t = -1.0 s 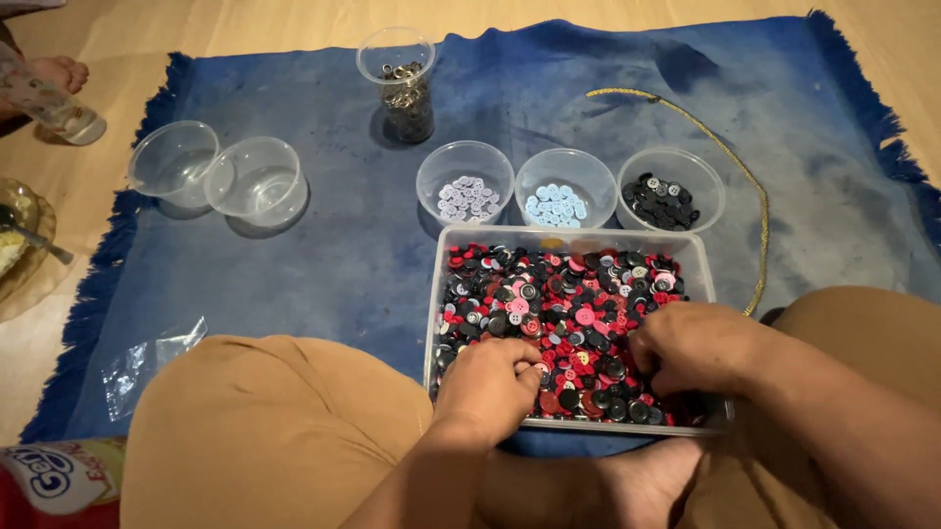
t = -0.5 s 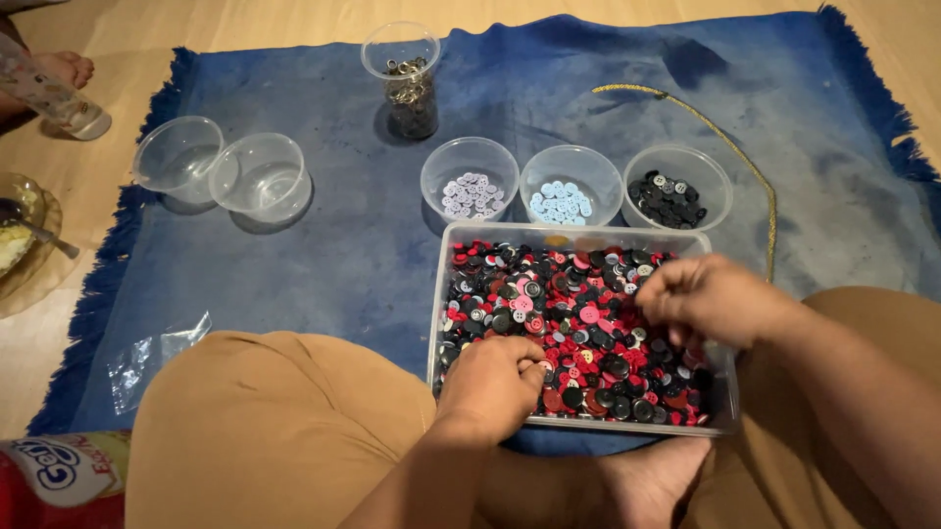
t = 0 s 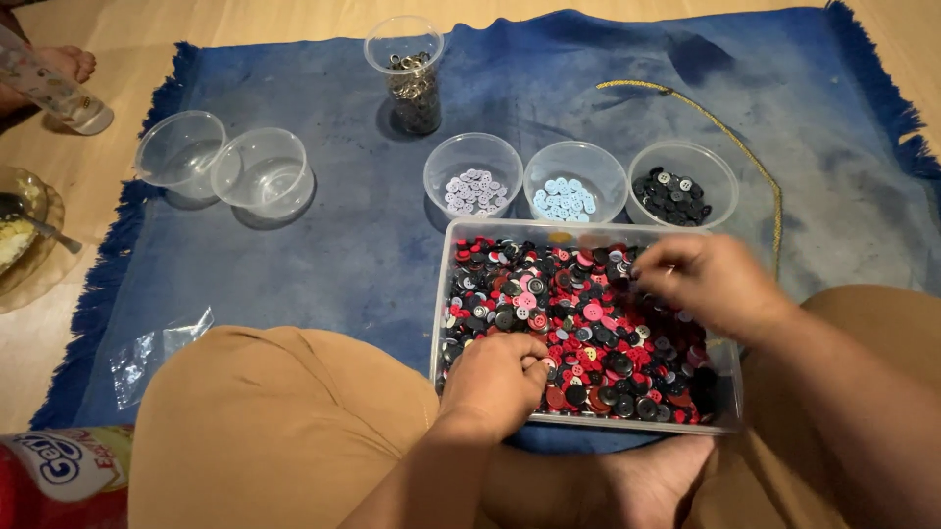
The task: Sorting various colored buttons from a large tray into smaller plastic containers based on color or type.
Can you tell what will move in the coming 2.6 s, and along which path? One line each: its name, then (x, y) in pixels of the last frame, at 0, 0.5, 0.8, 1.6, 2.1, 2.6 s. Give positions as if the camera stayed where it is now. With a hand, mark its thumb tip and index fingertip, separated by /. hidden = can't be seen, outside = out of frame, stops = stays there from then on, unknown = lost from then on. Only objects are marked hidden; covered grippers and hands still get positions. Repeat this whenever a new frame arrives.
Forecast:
small black button: (635, 273) (616, 308) (675, 215) hidden hidden hidden
left hand: (527, 371)/(543, 367) (527, 369)/(542, 363) (532, 369)/(543, 365) (538, 369)/(544, 359) (557, 374)/(554, 376) (544, 370)/(551, 375)
right hand: (652, 284)/(638, 277) (630, 315)/(624, 319) (681, 235)/(679, 214) (612, 353)/(608, 348) (570, 358)/(575, 357) (569, 360)/(572, 366)

